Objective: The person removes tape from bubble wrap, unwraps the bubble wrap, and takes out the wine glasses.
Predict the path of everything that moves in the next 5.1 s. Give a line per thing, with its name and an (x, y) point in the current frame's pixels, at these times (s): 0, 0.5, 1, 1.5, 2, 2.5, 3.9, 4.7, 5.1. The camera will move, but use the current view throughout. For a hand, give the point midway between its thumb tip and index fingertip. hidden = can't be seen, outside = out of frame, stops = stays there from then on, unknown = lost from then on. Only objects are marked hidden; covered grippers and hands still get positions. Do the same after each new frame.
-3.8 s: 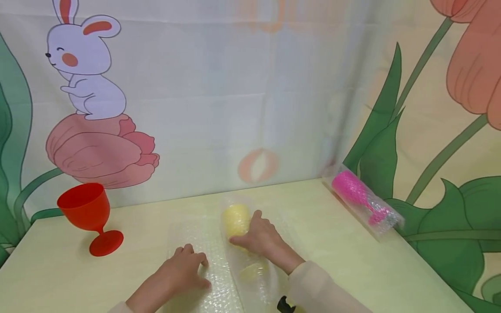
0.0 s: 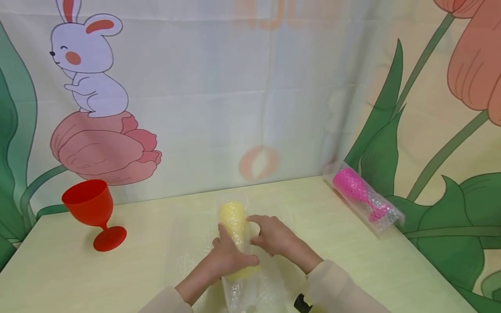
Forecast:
left hand: (232, 232) (230, 221) (225, 225) (227, 220) (228, 213) stops

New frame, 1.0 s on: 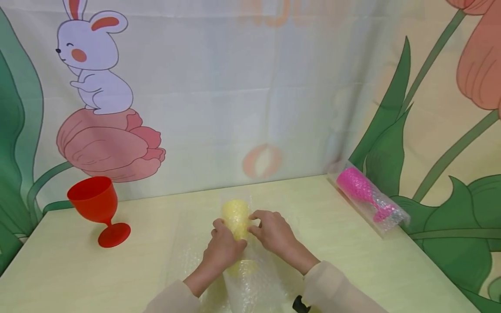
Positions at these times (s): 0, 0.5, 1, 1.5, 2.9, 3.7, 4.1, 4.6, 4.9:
left hand: (228, 223) (230, 218) (231, 211) stops

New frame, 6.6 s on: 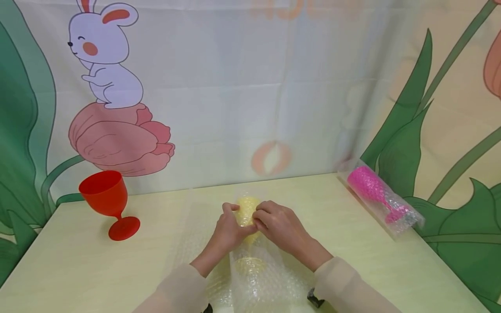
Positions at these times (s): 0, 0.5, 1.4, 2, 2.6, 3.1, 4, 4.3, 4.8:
right hand: (250, 212) (251, 213) (252, 212) (253, 212) (255, 209) (255, 208) (257, 205) (259, 203) (262, 202)

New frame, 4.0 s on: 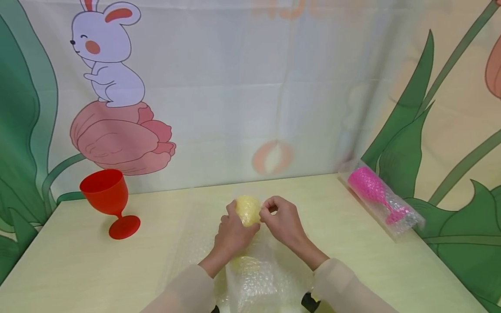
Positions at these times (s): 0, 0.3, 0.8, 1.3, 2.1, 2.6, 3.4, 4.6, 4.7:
right hand: (257, 205) (259, 203) (262, 202) (265, 204) (261, 220) (262, 221) stops

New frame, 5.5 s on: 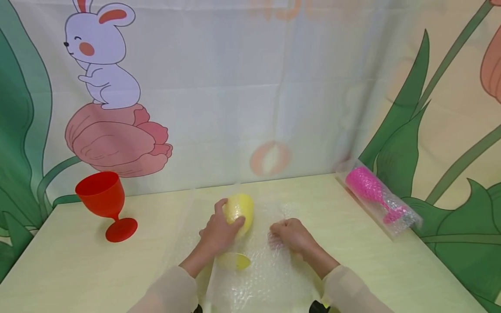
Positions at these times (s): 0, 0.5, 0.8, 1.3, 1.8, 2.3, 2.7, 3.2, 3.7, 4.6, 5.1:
yellow plastic wine glass: (238, 224) (237, 223) (236, 223) (236, 223) (236, 223) (235, 224) (237, 224) (236, 224) (230, 224) (228, 224) (221, 222)
clear bubble wrap sheet: (250, 253) (250, 252) (255, 251) (259, 249) (261, 248) (260, 248) (261, 249) (261, 249) (259, 249) (258, 249) (253, 247)
left hand: (231, 202) (228, 201) (226, 202) (223, 203) (223, 204) (222, 206) (227, 202) (229, 202) (223, 200) (223, 206) (214, 204)
right hand: (264, 224) (263, 224) (265, 221) (266, 216) (270, 217) (269, 216) (267, 216) (266, 216) (269, 217) stops

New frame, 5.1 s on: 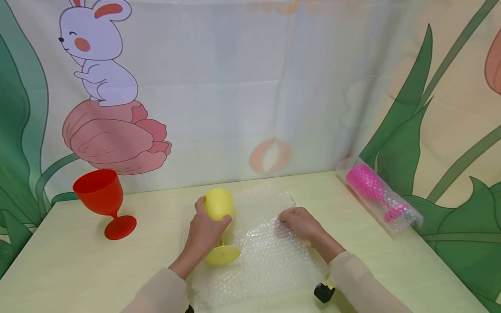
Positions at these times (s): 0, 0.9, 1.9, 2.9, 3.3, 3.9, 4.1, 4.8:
yellow plastic wine glass: (221, 220) (217, 218) (215, 218) (212, 216) stops
left hand: (214, 202) (209, 202) (210, 198) (206, 197) (205, 198) (205, 200) (204, 199) (205, 195)
right hand: (271, 213) (272, 210) (279, 216) (284, 217) (282, 219) (282, 217) (283, 207) (274, 216)

